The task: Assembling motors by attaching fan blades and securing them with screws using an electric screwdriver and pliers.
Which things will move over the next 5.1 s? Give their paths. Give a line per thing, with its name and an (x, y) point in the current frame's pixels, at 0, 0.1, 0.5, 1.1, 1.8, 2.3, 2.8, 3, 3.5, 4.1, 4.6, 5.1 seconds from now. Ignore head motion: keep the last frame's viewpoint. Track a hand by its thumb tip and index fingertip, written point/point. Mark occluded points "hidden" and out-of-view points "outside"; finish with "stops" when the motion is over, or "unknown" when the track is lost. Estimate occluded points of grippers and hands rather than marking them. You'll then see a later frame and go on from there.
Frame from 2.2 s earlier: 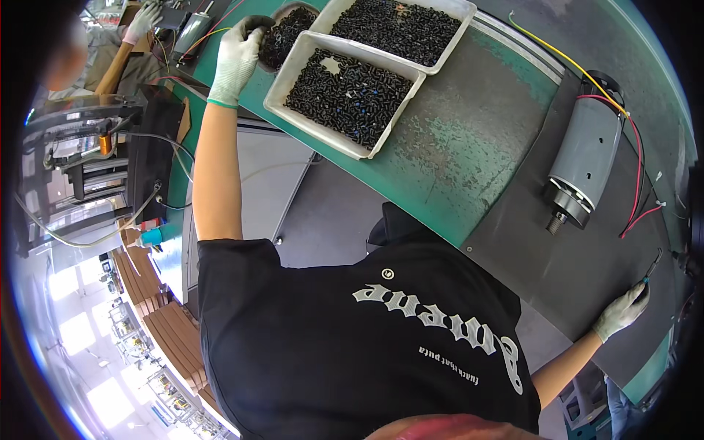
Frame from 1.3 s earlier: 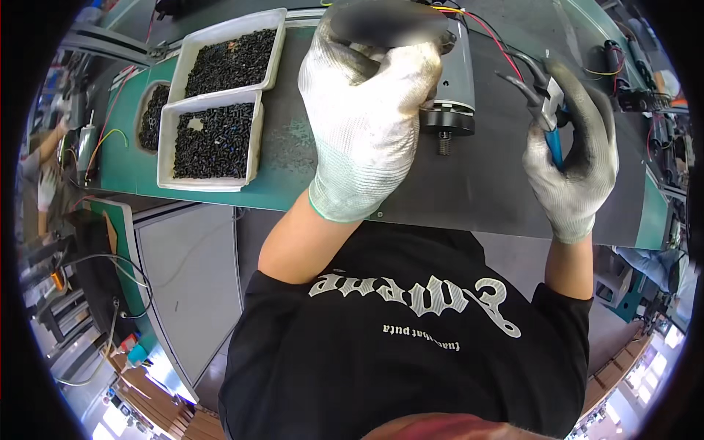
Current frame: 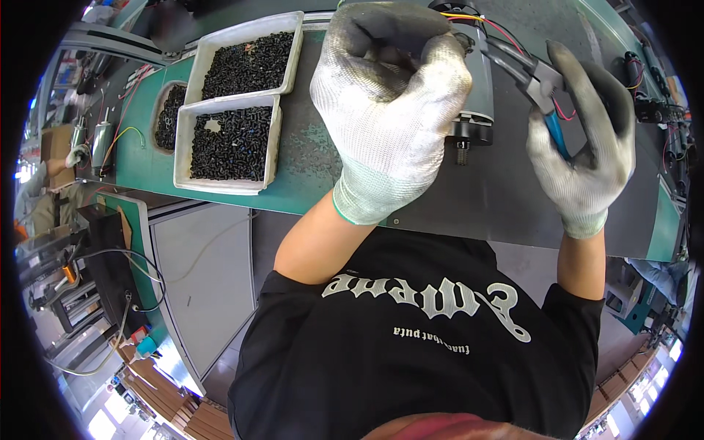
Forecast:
blue-handled circlip pliers: (541, 88) (536, 87) (564, 22) (629, 124) (633, 136) (604, 159) (604, 177) stops
grey motor with black fan and wires: (476, 90) (476, 90) (476, 90) (519, 93) (534, 152) (508, 167) (549, 101) (545, 17) outside outside outside (583, 36)
grey motor with black fan and wires: hidden hidden hidden outside outside outside outside outside outside outside (404, 44) (387, 54)
small black circlip: (463, 43) (461, 44) hidden hidden (577, 134) (543, 152) hidden hidden hidden hidden hidden hidden
left hand: (449, 27)/(426, 2) (454, 26)/outside outside (571, 126)/(527, 27) (530, 226)/(575, 135) (522, 255)/(559, 147) (515, 226)/(544, 122) (280, 308)/(280, 254) (152, 158)/(138, 165) (164, 142)/(152, 144) (147, 156)/(136, 162) (158, 154)/(146, 161)
right hand: (545, 105)/(552, 47) (543, 105)/(548, 45) (546, 38)/(546, 23) (612, 159)/(597, 94) (592, 169)/(545, 88) (601, 168)/(615, 157) (542, 122)/(536, 88) (548, 13)/(545, 16) outside outside (394, 147)/(406, 153) (559, 0)/(560, 0)

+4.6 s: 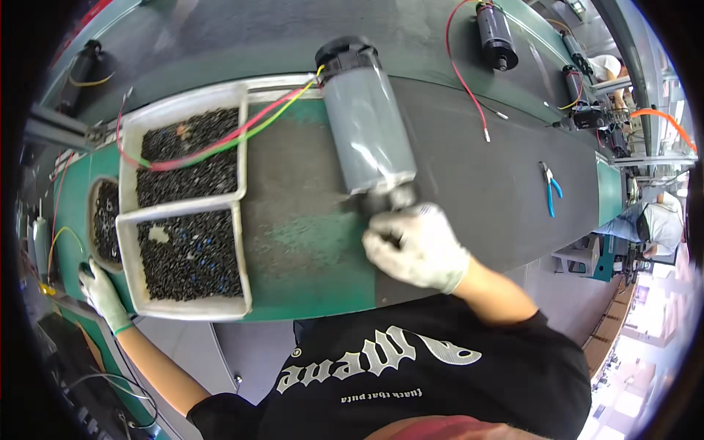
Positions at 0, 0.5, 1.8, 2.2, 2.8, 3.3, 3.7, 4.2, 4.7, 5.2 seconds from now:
grey motor with black fan and wires: (495, 35) (513, 52) (528, 50) (530, 62) stops
grey motor with black fan and wires: (366, 121) (353, 143) stops
grey and black power screwdriver: (594, 117) (594, 117) (594, 117) (589, 114) (584, 112) (598, 108) (604, 207) (589, 211) (569, 207) (502, 226)
small black screw: hidden hidden hidden hidden hidden hidden hidden (405, 243) (432, 250) (397, 254)
left hand: (89, 263)/(79, 270) (100, 261)/(89, 269) (93, 276)/(84, 288) (115, 281)/(105, 265) (158, 143)/(152, 133) (151, 142)/(146, 140) (149, 146)/(140, 136) (390, 269)/(400, 207) (417, 285)/(428, 244) (385, 254)/(400, 250)
right hand: (371, 238)/(381, 239) (488, 23)/(487, 21) (504, 30)/(516, 24) (532, 45)/(538, 38) (594, 133)/(591, 121) (567, 105)/(561, 86) (565, 156)/(566, 122) (639, 200)/(634, 157) (621, 217)/(621, 182) (579, 208)/(574, 176)

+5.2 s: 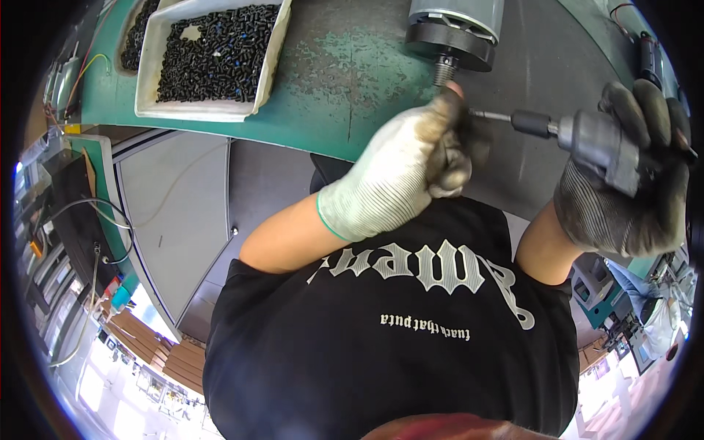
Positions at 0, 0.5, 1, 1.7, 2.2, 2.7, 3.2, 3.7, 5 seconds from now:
grey motor with black fan and wires: (455, 13) (455, 13) (455, 13) outside outside outside stops
grey and black power screwdriver: (603, 148) (579, 74) (572, 82) (592, 82) (611, 119) (642, 158) (651, 173) (644, 171) (631, 172)
small black screw: (471, 112) (466, 69) (453, 65) hidden hidden hidden hidden hidden hidden
left hand: (457, 103)/(474, 115) (461, 80)/(458, 101) (465, 75)/(464, 104) (468, 88)/(451, 94) (464, 104)/(460, 79) (188, 41)/(177, 27) (184, 43)/(175, 33) (182, 45)/(173, 29) (464, 96)/(475, 101)

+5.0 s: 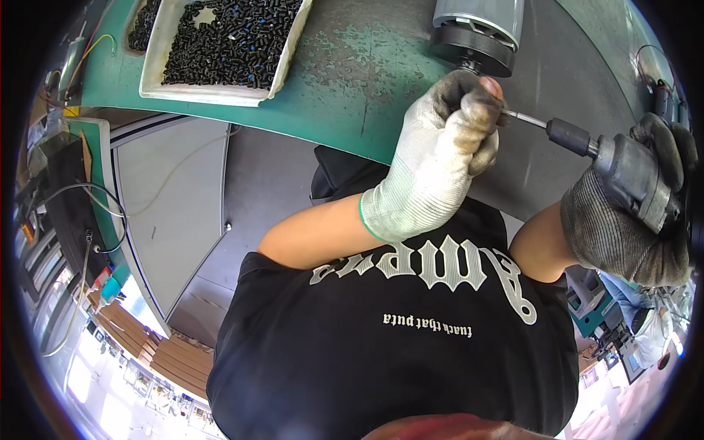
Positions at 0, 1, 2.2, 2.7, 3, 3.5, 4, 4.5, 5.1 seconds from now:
blue-handled circlip pliers: (617, 219) (617, 219) (617, 219) (617, 219) (617, 219) (622, 154) (622, 143) (623, 136) (656, 163)
grey motor with black fan and wires: (479, 18) (479, 18) (498, 27) (460, 5) outside outside stops
grey and black power screwdriver: (636, 179) (586, 85) (649, 136) (673, 206) (680, 202) stops
small black screw: (504, 111) (472, 68) hidden hidden hidden hidden hidden hidden hidden
left hand: (489, 97)/(494, 104) (460, 63)/(486, 88) (490, 81)/(498, 104) (441, 57)/(461, 84) (448, 77)/(474, 124) (139, 23)/(132, 22) (143, 14)/(135, 13) (126, 23)/(128, 21) (128, 6)/outside

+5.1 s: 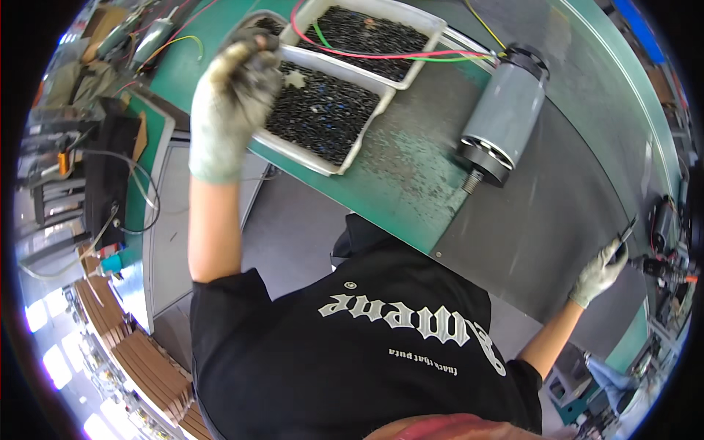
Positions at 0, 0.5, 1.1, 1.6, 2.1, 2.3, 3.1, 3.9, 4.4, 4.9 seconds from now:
blue-handled circlip pliers: (624, 239) (615, 252) (567, 233) (565, 228) (574, 116) (610, 138) (654, 256) (602, 160) (608, 201) (610, 241)
grey motor with black fan and wires: (505, 112) (505, 112) (505, 112) (505, 112) (500, 100) (502, 120) (562, 178) (557, 224) (607, 144) (623, 114)
small black circlip: (262, 42) (543, 197) (526, 156) (519, 155) (535, 159) (543, 162) (582, 176) (560, 225) hidden hidden
left hand: (242, 45)/(254, 38) (529, 193)/(530, 187) (556, 218)/(563, 204) (540, 157)/(533, 159) (524, 45)/(511, 26) (561, 84)/(517, 27) (550, 251)/(609, 173) (514, 286)/(581, 181) (514, 187)/(534, 117) (368, 257)/(366, 245)
right hand: (615, 240)/(622, 241) (556, 201)/(554, 184) (555, 210)/(578, 165) (561, 208)/(575, 161) (564, 110)/(551, 105) (588, 134)/(575, 114) (435, 103)/outside (582, 166)/(608, 145) (616, 148)/(600, 131) (626, 109)/(629, 110)

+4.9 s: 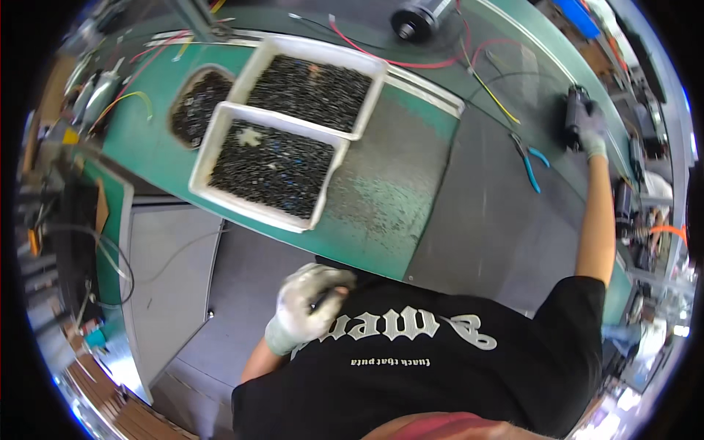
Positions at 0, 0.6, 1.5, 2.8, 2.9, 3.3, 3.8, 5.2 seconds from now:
grey motor with black fan and wires: (576, 118) (607, 163) (607, 163) (607, 163) (607, 163) (607, 163) (607, 163) hidden
grey motor with black fan and wires: (424, 14) (424, 14) (527, 130) (519, 197) stops
grey and black power screwdriver: (629, 233) (629, 233) (629, 233) (630, 267) (627, 278) (607, 280) (571, 277) (562, 244)
small black screw: hidden hidden hidden hidden (545, 226) (545, 246) (506, 258) (508, 225)
left hand: (356, 291)/(352, 280) (311, 253)/(318, 246) (521, 327)/(517, 313) (540, 231)/(511, 237) (548, 231)/(530, 238) (533, 243)/(528, 226) (491, 236)/(492, 252) (493, 220)/(501, 234)
right hand: (579, 114)/(582, 113) (494, 79)/(476, 75) (533, 183)/(534, 185) (649, 274)/(657, 251) (651, 295)/(662, 264) (636, 314)/(654, 275) (606, 297)/(615, 271) (593, 242)/(591, 222)

